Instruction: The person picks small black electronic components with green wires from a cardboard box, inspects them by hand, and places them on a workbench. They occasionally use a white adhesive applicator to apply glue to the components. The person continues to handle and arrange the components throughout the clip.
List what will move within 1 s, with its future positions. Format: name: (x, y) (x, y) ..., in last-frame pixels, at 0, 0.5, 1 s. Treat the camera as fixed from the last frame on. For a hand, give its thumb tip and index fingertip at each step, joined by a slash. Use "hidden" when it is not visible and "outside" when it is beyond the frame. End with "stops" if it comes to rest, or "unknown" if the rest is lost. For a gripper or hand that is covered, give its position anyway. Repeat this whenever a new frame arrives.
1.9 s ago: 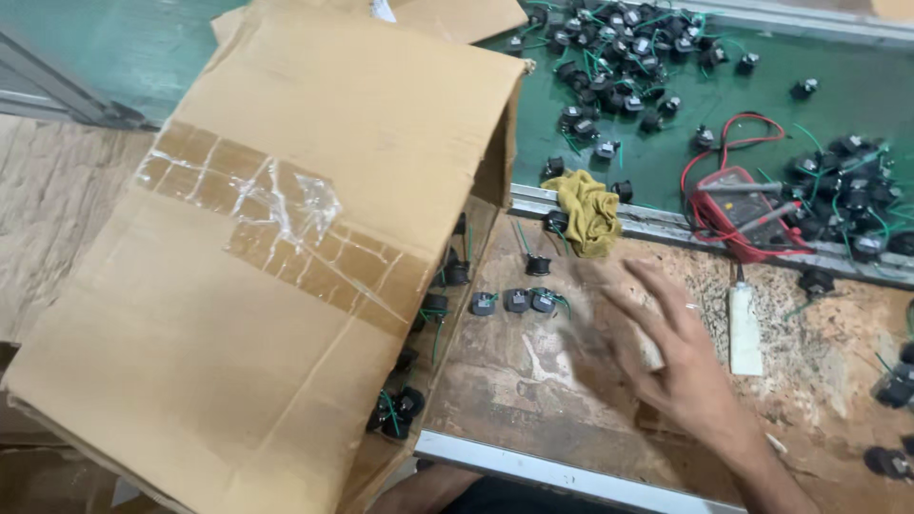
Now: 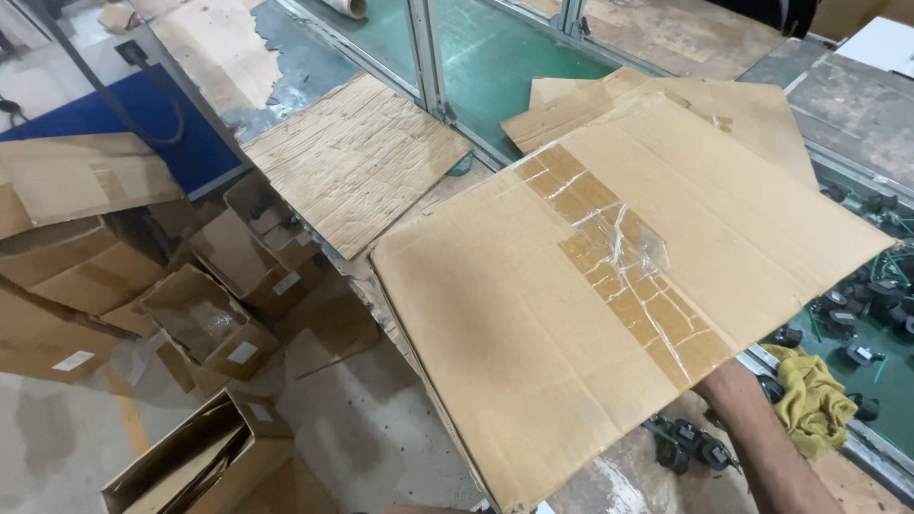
right hand: (627, 345)/(624, 306) (620, 384)/(609, 335) outside/(698, 495)

